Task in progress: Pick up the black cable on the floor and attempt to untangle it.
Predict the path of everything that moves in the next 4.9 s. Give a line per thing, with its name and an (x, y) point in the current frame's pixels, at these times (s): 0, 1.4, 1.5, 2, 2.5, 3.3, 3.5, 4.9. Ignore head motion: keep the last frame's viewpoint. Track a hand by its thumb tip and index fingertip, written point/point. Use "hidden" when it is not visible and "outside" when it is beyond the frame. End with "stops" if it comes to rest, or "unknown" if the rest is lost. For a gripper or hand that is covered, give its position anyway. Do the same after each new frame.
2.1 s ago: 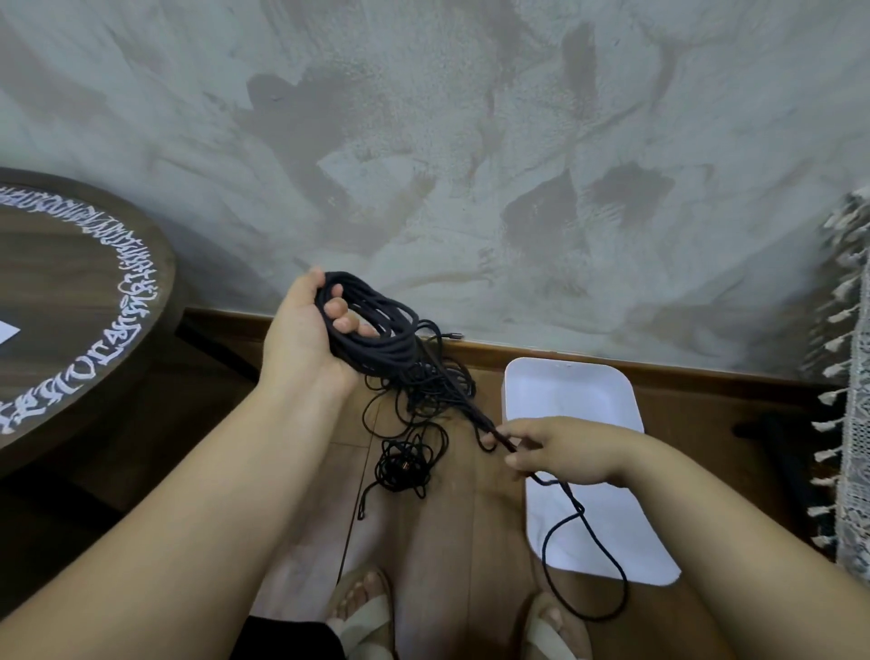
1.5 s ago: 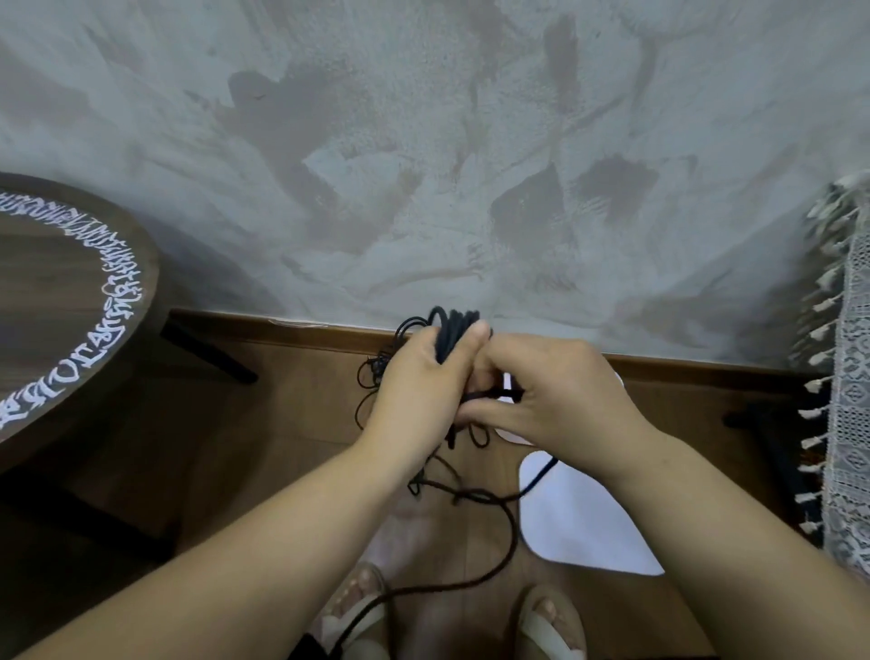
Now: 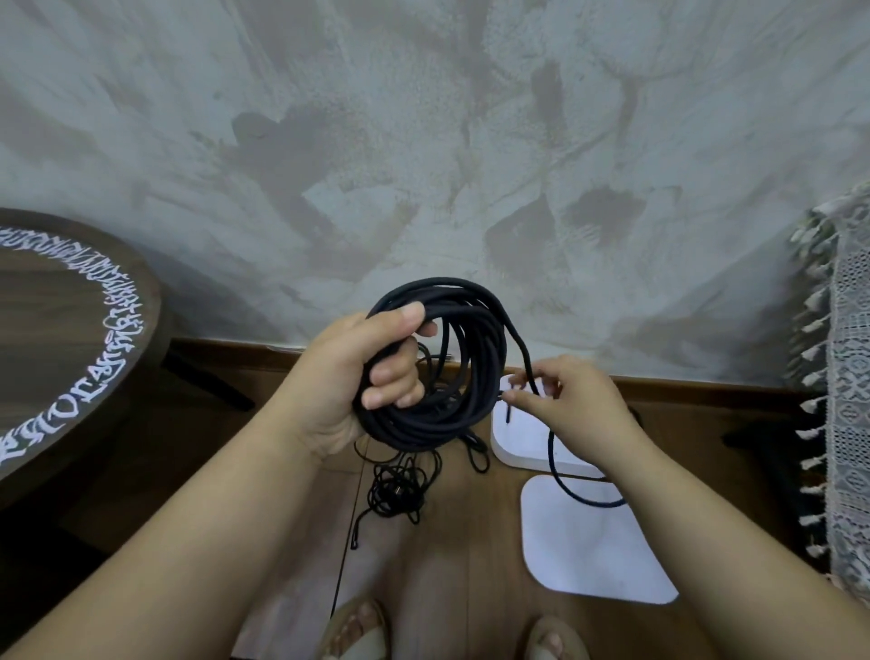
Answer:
long thick black cable: (435, 365) (372, 390) (375, 393) (373, 390) (362, 427) (407, 373) (410, 424) (482, 465)
left hand: (419, 313)/(434, 336) (400, 361)/(382, 378) (405, 364)/(390, 381) (406, 366)/(383, 381) (410, 392)/(386, 408) (420, 320)/(418, 341) (426, 361)/(422, 391) (541, 388)/(509, 434)
right hand: (500, 388)/(508, 387) (522, 467)/(509, 468) (498, 489)/(502, 478) (490, 488)/(489, 484) (593, 320)/(576, 342) (497, 387)/(476, 390) (537, 346)/(518, 360) (480, 418)/(510, 399)

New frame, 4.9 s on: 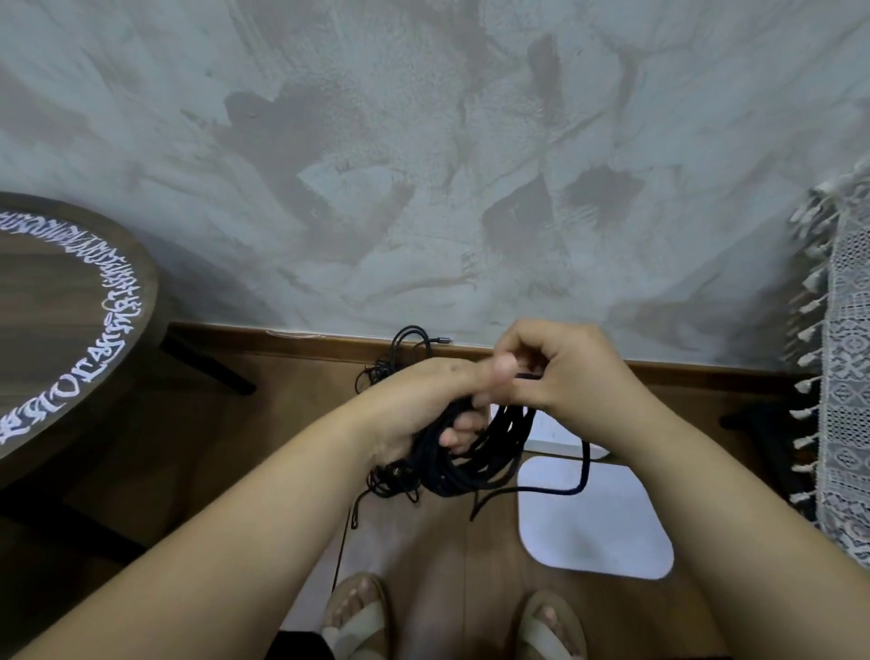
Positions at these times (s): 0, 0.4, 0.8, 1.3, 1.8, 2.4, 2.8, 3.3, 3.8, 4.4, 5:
long thick black cable: (473, 438) (449, 381) (390, 294) (347, 316) (485, 447) (448, 422) (456, 415) (460, 362) (460, 391) (423, 360) (432, 357)
left hand: (530, 362)/(499, 408) (457, 320)/(459, 346) (342, 234)/(364, 257) (358, 263)/(364, 297) (509, 321)/(520, 401) (460, 378)/(471, 393) (470, 371)/(475, 387) (444, 303)/(469, 321) (477, 358)/(477, 342) (421, 313)/(398, 331) (420, 292)/(428, 310)
right hand: (471, 394)/(501, 375) (516, 338)/(494, 340) (500, 408)/(493, 426) (419, 439)/(405, 430) (462, 421)/(490, 384) (497, 363)/(500, 353) (505, 337)/(495, 356) (550, 300)/(464, 334) (489, 316)/(493, 340) (517, 351)/(499, 368) (520, 347)/(505, 338)

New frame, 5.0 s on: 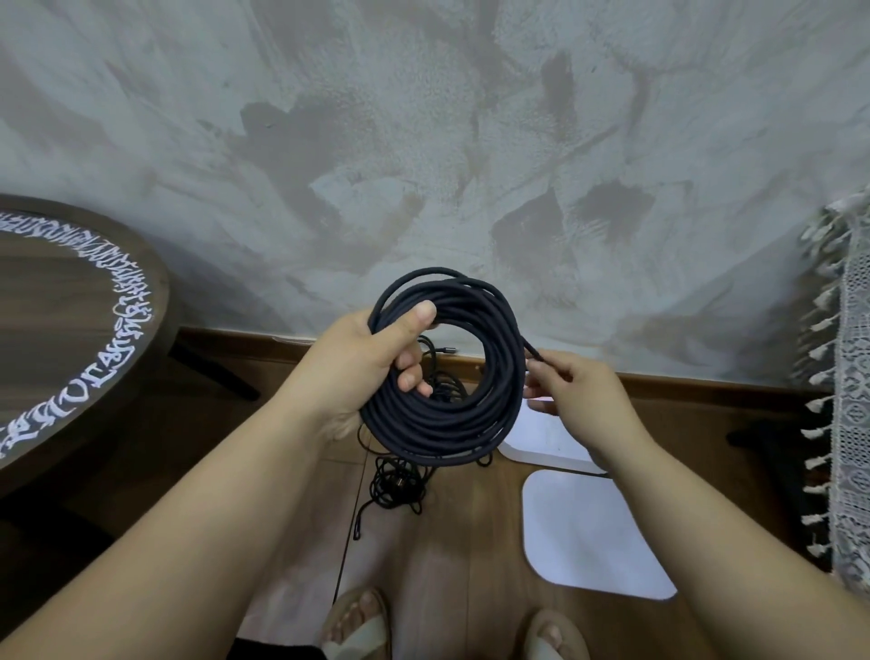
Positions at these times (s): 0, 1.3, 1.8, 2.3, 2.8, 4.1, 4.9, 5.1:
long thick black cable: (443, 370) (459, 385) (454, 388) (453, 405) (424, 384) (449, 363) (452, 391) (460, 405)
left hand: (435, 305)/(441, 323) (443, 342)/(441, 345) (430, 356)/(437, 353) (451, 363)/(452, 367) (420, 347)/(409, 344) (429, 325)/(429, 322) (445, 351)/(445, 324) (460, 362)/(457, 336)
right hand: (530, 361)/(516, 351) (485, 390)/(489, 359) (467, 388)/(463, 358) (467, 387)/(452, 378) (441, 409)/(422, 412) (486, 390)/(468, 382) (469, 399)/(445, 386) (456, 406)/(466, 374)

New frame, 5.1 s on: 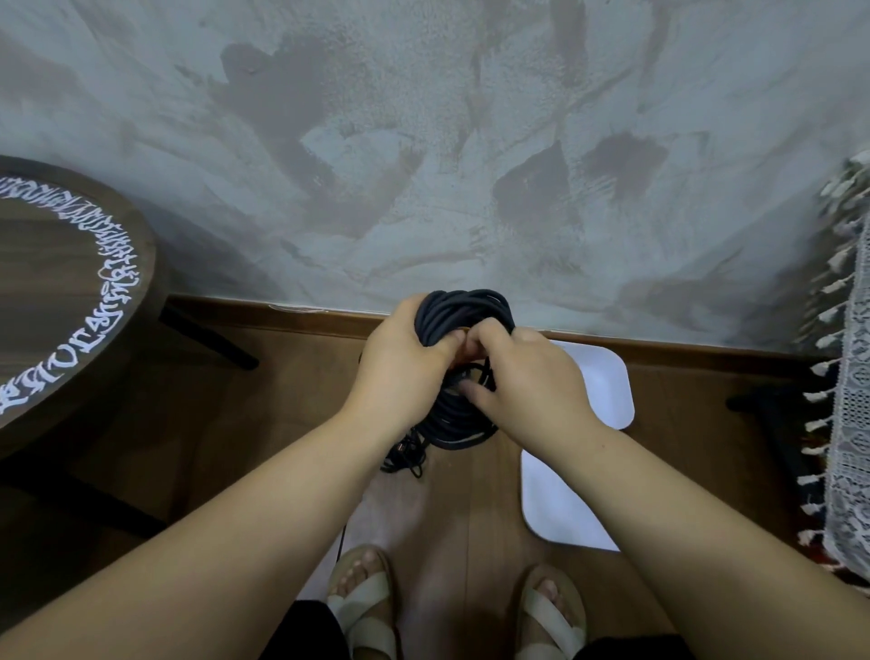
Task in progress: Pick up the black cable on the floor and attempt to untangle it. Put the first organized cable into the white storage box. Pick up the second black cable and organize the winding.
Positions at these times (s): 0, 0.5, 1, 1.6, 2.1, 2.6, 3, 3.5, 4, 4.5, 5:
long thick black cable: (459, 367) (455, 366) (433, 341) (429, 326) (460, 378) (549, 372) (534, 380) (524, 388) stops
left hand: (460, 323)/(456, 296) (457, 322)/(451, 297) (423, 300)/(420, 298) (414, 288)/(412, 276) (442, 351)/(445, 349) (532, 357)/(516, 351) (536, 389)/(521, 367) (508, 401)/(497, 373) (505, 401)/(496, 372) (477, 411)/(480, 398) (403, 441)/(383, 427)
right hand: (455, 369)/(466, 336) (468, 363)/(463, 358) (437, 377)/(436, 374) (466, 353)/(495, 326) (486, 393)/(476, 368) (566, 382)/(557, 375) (548, 394)/(541, 390) (539, 399)/(552, 386) (531, 400)/(542, 388) (511, 392)/(519, 375) (400, 463)/(405, 448)

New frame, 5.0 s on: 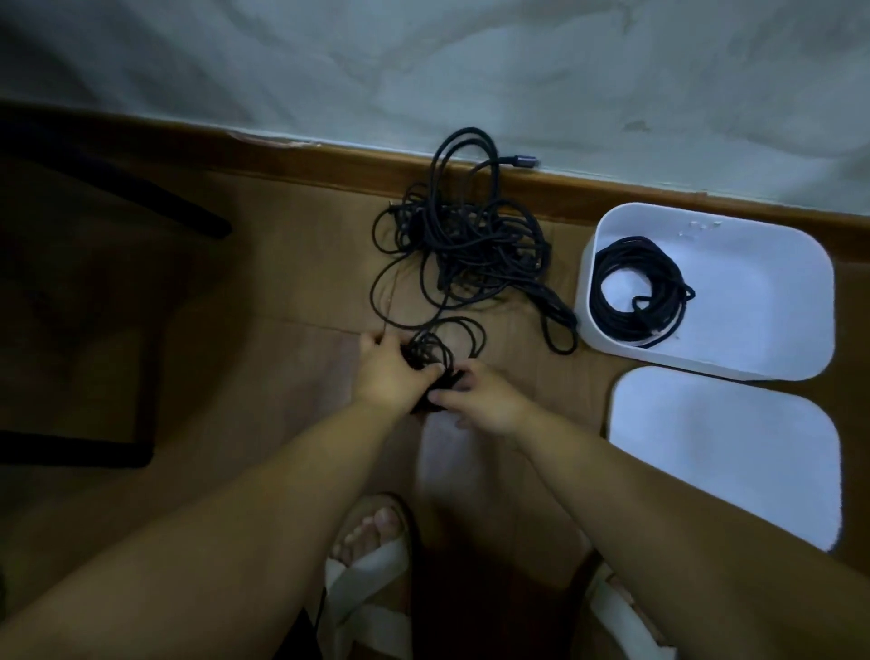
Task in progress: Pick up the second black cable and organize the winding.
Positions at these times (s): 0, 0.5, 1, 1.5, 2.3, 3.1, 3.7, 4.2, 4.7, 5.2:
small tangled black USB cable: (435, 370) (475, 380) (686, 527) hidden (631, 643) hidden hidden hidden hidden hidden
left hand: (435, 365)/(407, 338) (449, 338)/(442, 330) unknown
right hand: (428, 398)/(437, 373) (502, 340)/(503, 345) unknown

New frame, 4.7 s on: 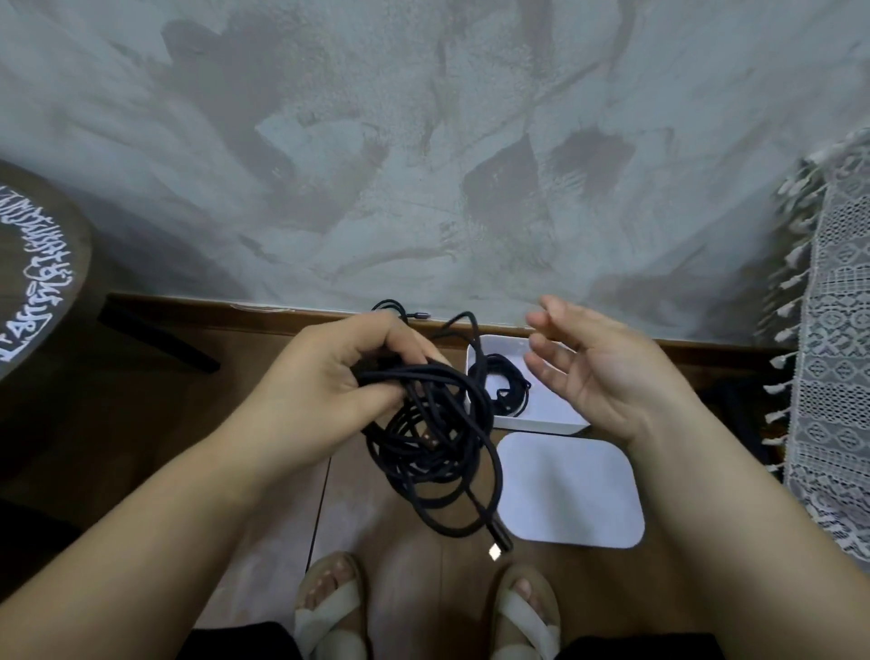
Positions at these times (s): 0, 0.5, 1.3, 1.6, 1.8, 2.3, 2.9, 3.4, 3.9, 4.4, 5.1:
small tangled black USB cable: (432, 429) (455, 423) (449, 418) (434, 430) (438, 427) (436, 403) (492, 379) (473, 369) (412, 345) (422, 350) (435, 358)
left hand: (429, 388)/(430, 379) (456, 421)/(491, 360) (448, 381)/(458, 372) (431, 359)/(454, 363) (411, 366)/(434, 366) (356, 312)/(373, 313) (407, 341)/(411, 354) (427, 353)/(440, 351) (385, 322)/(406, 345) (400, 326)/(413, 338) (417, 347)/(429, 338)
right hand: (544, 298)/(534, 302) (479, 341)/(455, 349) (473, 319)/(441, 357) (460, 388)/(457, 375) (464, 391)/(461, 381) (453, 399)/(459, 391) (485, 338)/(482, 361) (477, 350)/(462, 341) (449, 355)/(457, 323) (424, 402)/(428, 364) (461, 340)/(444, 338)

